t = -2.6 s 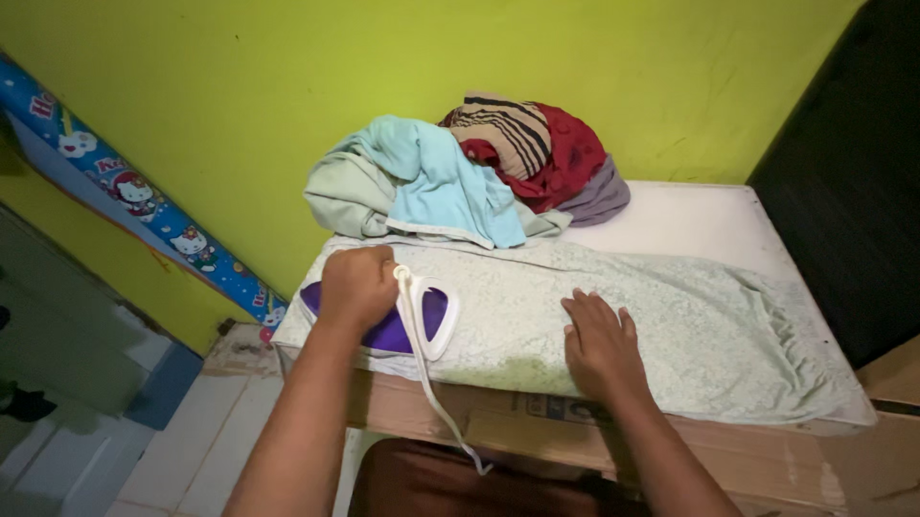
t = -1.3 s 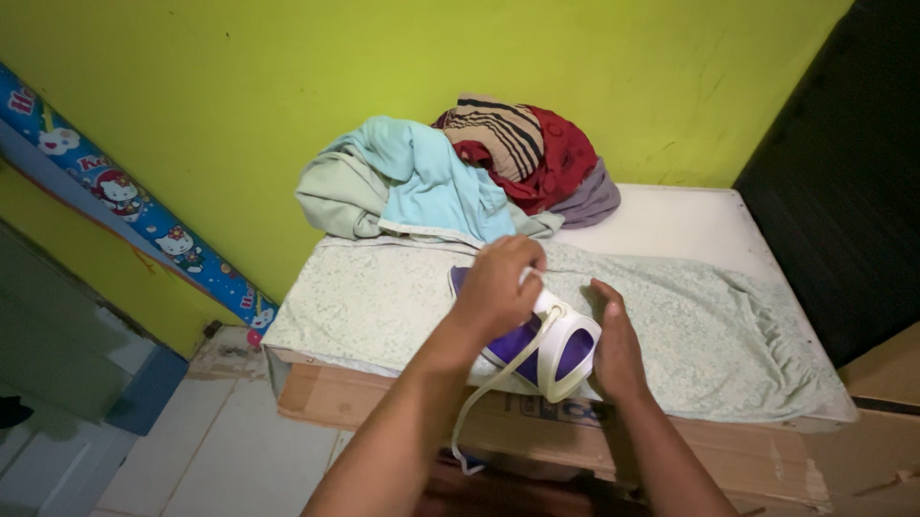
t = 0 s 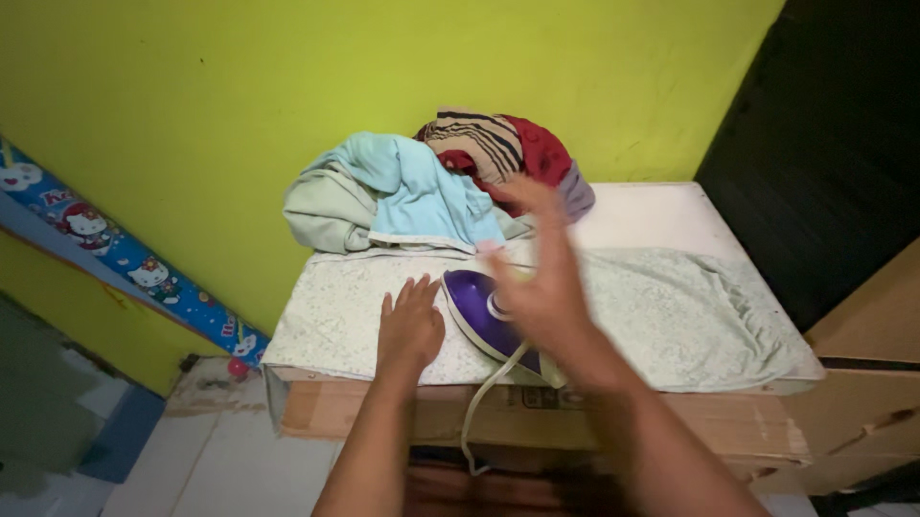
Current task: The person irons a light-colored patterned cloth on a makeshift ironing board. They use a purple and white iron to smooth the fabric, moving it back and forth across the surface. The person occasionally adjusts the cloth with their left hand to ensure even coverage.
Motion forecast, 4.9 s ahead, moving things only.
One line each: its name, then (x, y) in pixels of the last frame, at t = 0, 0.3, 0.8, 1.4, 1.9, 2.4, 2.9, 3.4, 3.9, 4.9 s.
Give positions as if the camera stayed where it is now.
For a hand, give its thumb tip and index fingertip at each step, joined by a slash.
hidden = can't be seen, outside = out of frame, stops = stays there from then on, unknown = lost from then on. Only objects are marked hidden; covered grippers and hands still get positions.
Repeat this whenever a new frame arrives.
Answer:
purple and white iron: (492, 319) (492, 319) (531, 327) (593, 344) (580, 321) (595, 320) (588, 306) (577, 299) (601, 303) (666, 310)
left hand: (435, 309)/(436, 279) (440, 317)/(429, 282) (425, 311)/(427, 281) (425, 308)/(427, 280) (424, 310)/(427, 280) (427, 310)/(427, 281) (427, 312)/(427, 281) (453, 314)/(439, 282) (454, 315)/(435, 281) (443, 309)/(433, 280)
right hand: (491, 250)/(507, 196) (394, 285)/(419, 240) (467, 303)/(500, 299) (541, 360)/(576, 320) (522, 325)/(562, 301) (542, 332)/(583, 301) (535, 313)/(575, 288) (527, 306)/(570, 281) (544, 288)/(585, 277) (616, 298)/(669, 284)

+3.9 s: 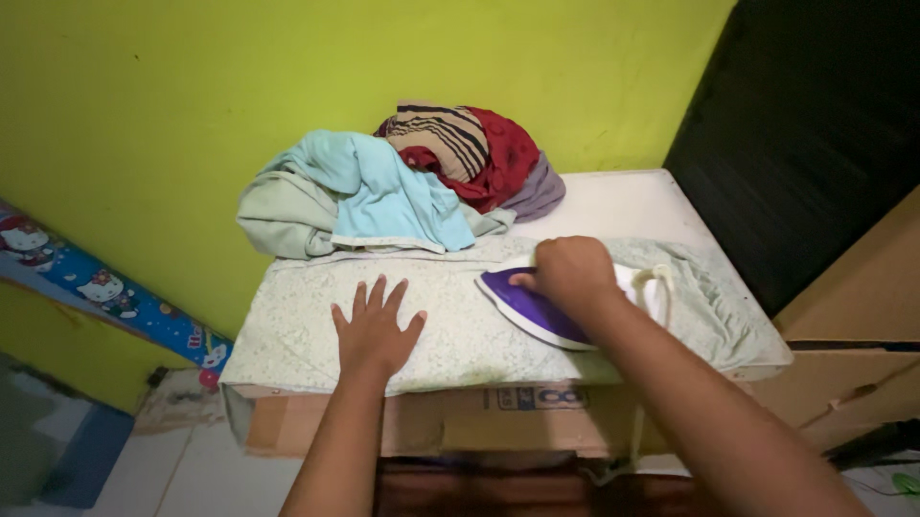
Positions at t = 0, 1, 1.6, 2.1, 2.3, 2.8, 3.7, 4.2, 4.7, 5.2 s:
purple and white iron: (566, 302) (633, 304) (519, 319) (530, 323) (536, 321) (609, 299) (652, 282) (663, 307) stops
left hand: (422, 316)/(401, 282) (410, 310)/(399, 281) (401, 311)/(398, 281) stops
right hand: (513, 285)/(553, 272) (584, 292)/(636, 276) (487, 322)/(529, 292) (499, 336)/(537, 300) (498, 326)/(540, 294) (557, 284)/(603, 271) (604, 258)/(647, 257) (612, 288)/(660, 279) (616, 277)/(666, 280) (615, 278)/(663, 272)

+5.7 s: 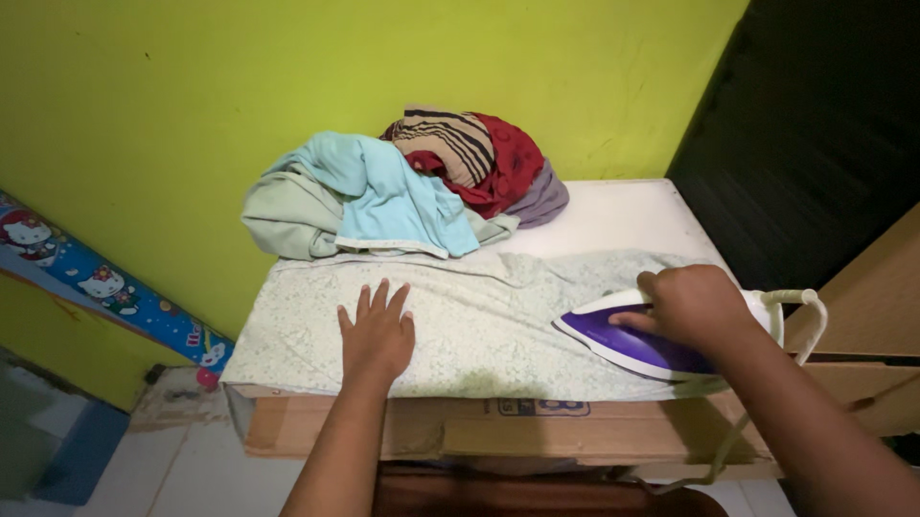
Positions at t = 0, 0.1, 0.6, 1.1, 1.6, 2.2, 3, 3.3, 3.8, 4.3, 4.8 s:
purple and white iron: (667, 335) (667, 335) (660, 303) (560, 265) (558, 266) (567, 266) (575, 267) (583, 267) (591, 264) (597, 264) (609, 269)
left hand: (406, 316)/(402, 286) (408, 315)/(403, 285) (418, 316)/(403, 284) (419, 316)/(403, 285) (432, 314)/(414, 277) (478, 291)/(468, 257) stops
right hand: (614, 325)/(659, 303) (614, 325)/(662, 306) (607, 275)/(655, 277) (513, 252)/(549, 236) (514, 253)/(551, 239) (523, 253)/(561, 242) (535, 258)/(571, 240) (540, 249)/(576, 235) (548, 249)/(587, 234) (553, 251)/(589, 233) (565, 247)/(604, 239)

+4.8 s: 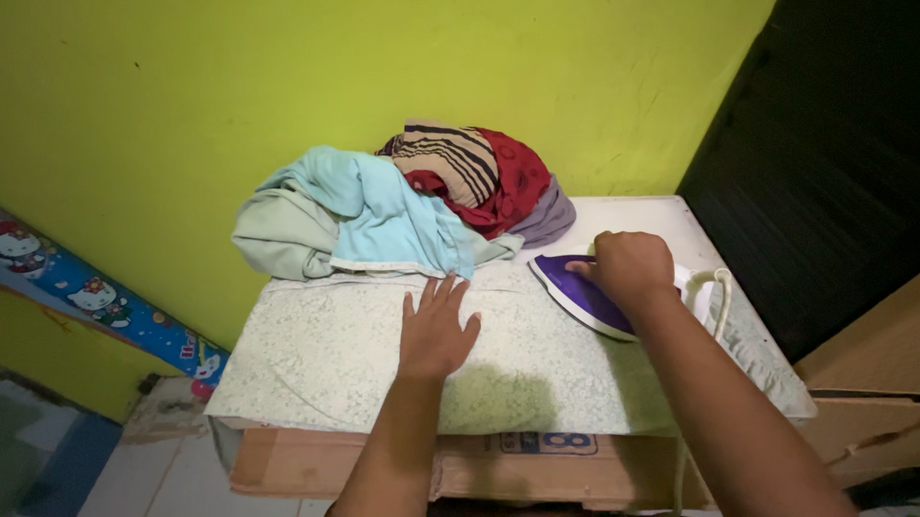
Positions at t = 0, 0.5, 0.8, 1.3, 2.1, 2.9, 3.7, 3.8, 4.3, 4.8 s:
purple and white iron: (615, 294) (645, 306) (668, 318) (688, 338) (707, 337) (556, 342) (567, 322) (574, 325) (550, 325) (527, 315)
left hand: (477, 317)/(462, 282) (477, 318)/(463, 283) (477, 318)/(463, 283) (478, 320)/(463, 284) (462, 305)/(457, 285) (450, 292)/(449, 274) stops
right hand: (568, 270)/(610, 262) (598, 276)/(637, 275) (620, 286)/(660, 297) (642, 297)/(687, 306) (670, 288)/(706, 296) (509, 318)/(547, 302) (520, 292)/(554, 290) (526, 294)/(562, 292) (507, 301)/(546, 291) (484, 289)/(512, 284)

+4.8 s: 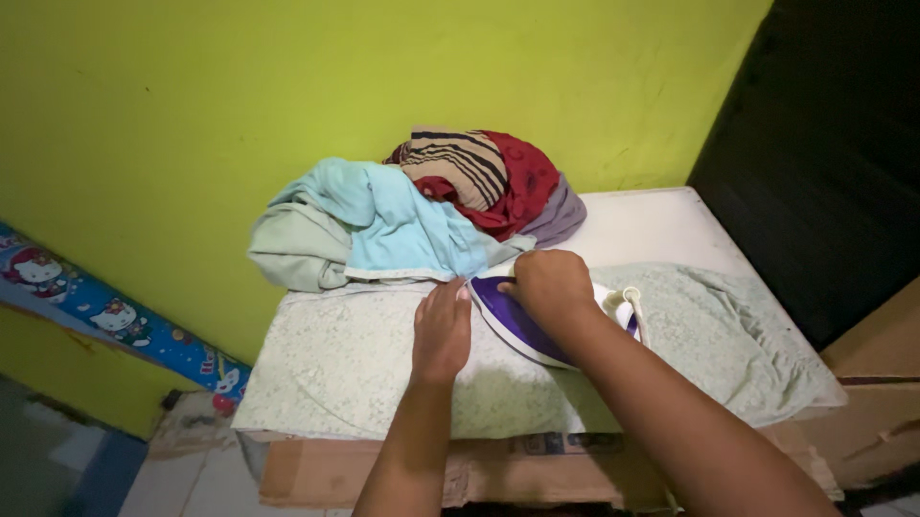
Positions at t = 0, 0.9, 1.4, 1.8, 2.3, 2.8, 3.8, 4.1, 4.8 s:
purple and white iron: (546, 316) (566, 323) (585, 328) (599, 332) (616, 334) (639, 338) (691, 345) (710, 348) (731, 353)
right hand: (501, 292)/(529, 286) (520, 296)/(550, 291) (538, 298)/(569, 294) (551, 302)/(584, 296) (566, 301)/(599, 299) (590, 305)/(625, 303) (636, 305)/(676, 308) (656, 308)/(699, 307) (674, 313)/(724, 314)

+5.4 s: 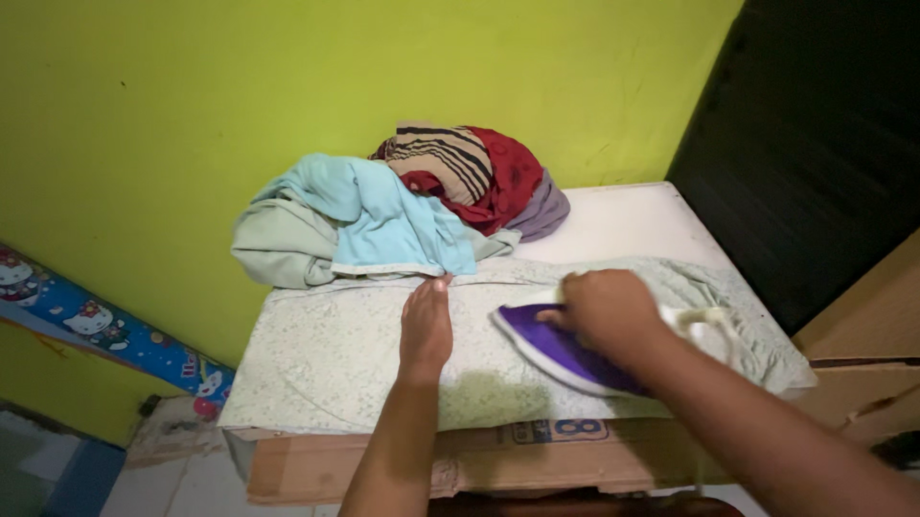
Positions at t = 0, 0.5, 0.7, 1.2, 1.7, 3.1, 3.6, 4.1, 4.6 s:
purple and white iron: (595, 343) (532, 336) (531, 331) (562, 335) (594, 340) (683, 343) (714, 325) (711, 312) (709, 312)
left hand: (437, 284)/(451, 278) (428, 283)/(446, 276) (430, 284)/(447, 277) (435, 284)/(450, 280) (438, 285)/(451, 281) (439, 285)/(453, 281) (466, 281)/(465, 276) (478, 292)/(468, 278) (421, 356)/(412, 327)
right hand: (541, 323)/(583, 309) (484, 319)/(514, 307) (483, 314)/(513, 303) (514, 316)/(549, 308) (545, 316)/(580, 307) (631, 311)/(672, 310) (664, 289)/(708, 289) (662, 282)/(705, 279) (660, 281)/(701, 280)

